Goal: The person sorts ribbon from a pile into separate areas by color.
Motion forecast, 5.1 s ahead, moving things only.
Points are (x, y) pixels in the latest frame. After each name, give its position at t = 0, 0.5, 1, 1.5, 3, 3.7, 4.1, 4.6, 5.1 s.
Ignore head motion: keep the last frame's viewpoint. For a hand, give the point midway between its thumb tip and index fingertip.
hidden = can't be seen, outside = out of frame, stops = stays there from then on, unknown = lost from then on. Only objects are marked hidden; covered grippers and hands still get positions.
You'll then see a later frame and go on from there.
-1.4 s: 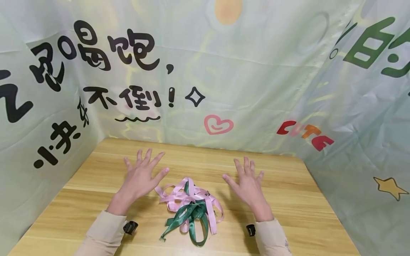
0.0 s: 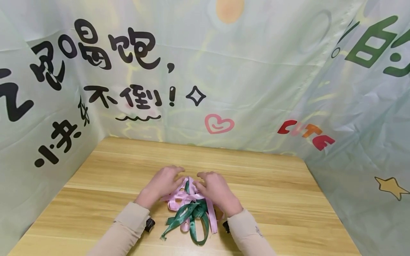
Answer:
pink satin ribbon: (189, 179) (190, 181) (191, 181) (192, 179) (197, 172) (197, 166) (197, 163) (195, 162) (196, 158)
left hand: (188, 176) (191, 181) (194, 179) (193, 180) (189, 172) (184, 167) (183, 165) (180, 164) (176, 161)
right hand: (198, 181) (194, 192) (196, 186) (197, 182) (213, 176) (215, 168) (214, 164) (215, 165) (220, 161)

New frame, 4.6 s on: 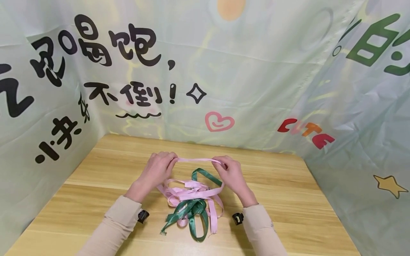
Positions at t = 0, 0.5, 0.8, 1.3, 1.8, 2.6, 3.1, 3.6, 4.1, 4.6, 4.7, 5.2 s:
pink satin ribbon: (195, 160) (196, 155) (197, 157) (196, 159) (196, 158) (198, 157) (199, 158) (200, 156) (200, 152) stops
left hand: (180, 162) (177, 158) (175, 157) (172, 157) (165, 157) (151, 156) (144, 157) (140, 154) (138, 151) (134, 149) stops
right hand: (215, 162) (220, 159) (223, 159) (222, 166) (234, 163) (254, 161) (259, 161) (261, 160) (263, 160) (268, 155) (268, 155) (264, 154)

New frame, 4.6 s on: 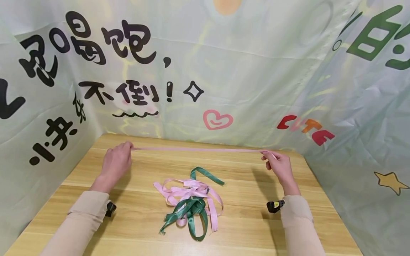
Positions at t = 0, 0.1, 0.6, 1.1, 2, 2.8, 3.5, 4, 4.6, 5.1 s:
left hand: (131, 149) (131, 149) (131, 147) (135, 146) (136, 151) (137, 145) (157, 163) (166, 182) (168, 184) (176, 180)
right hand: (267, 153) (267, 153) (264, 152) (262, 154) (257, 160) (264, 157) (244, 163) (219, 182) (202, 188) (186, 183)

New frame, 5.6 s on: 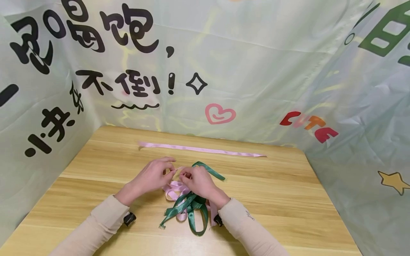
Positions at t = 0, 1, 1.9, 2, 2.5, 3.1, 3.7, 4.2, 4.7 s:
pink satin ribbon: (180, 169) (177, 165) (175, 162) (175, 162) (178, 165) (178, 163) (179, 163) (185, 164) (186, 160)
left hand: (177, 175) (177, 171) (169, 166) (169, 165) (171, 167) (170, 167) (163, 166) (160, 165) (154, 160)
right hand: (183, 178) (183, 173) (189, 174) (189, 174) (188, 176) (189, 171) (201, 171) (207, 167) (216, 164)

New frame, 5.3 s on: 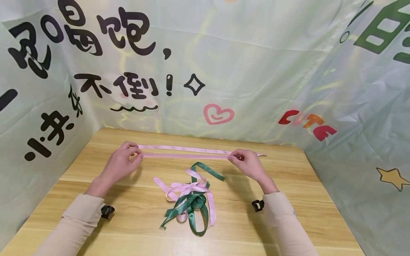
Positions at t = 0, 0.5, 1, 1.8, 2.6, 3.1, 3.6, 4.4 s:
pink satin ribbon: (187, 156) (193, 154) (196, 152) (196, 155) stops
left hand: (144, 157) (143, 152) (148, 148) (150, 150) (150, 150) (148, 146) (159, 146) (196, 175)
right hand: (232, 160) (247, 157) (251, 153) (248, 160) (248, 160) (252, 154) (239, 153) (208, 179)

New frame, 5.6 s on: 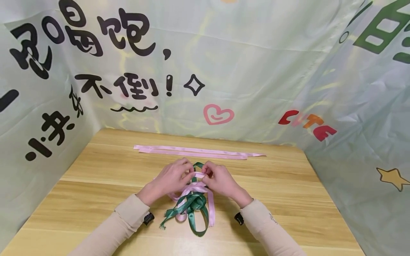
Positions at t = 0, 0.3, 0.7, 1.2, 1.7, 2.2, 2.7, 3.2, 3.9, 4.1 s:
pink satin ribbon: (199, 175) (198, 173) (198, 171) (198, 164) (198, 164) (197, 160) (198, 157) stops
left hand: (197, 176) (193, 173) (184, 172) (174, 165) (168, 161) (164, 159) (156, 156) (154, 154) (149, 153) (147, 152)
right hand: (207, 177) (208, 177) (216, 176) (220, 169) (219, 166) (221, 168) (230, 160) (235, 159) (243, 157) (246, 157)

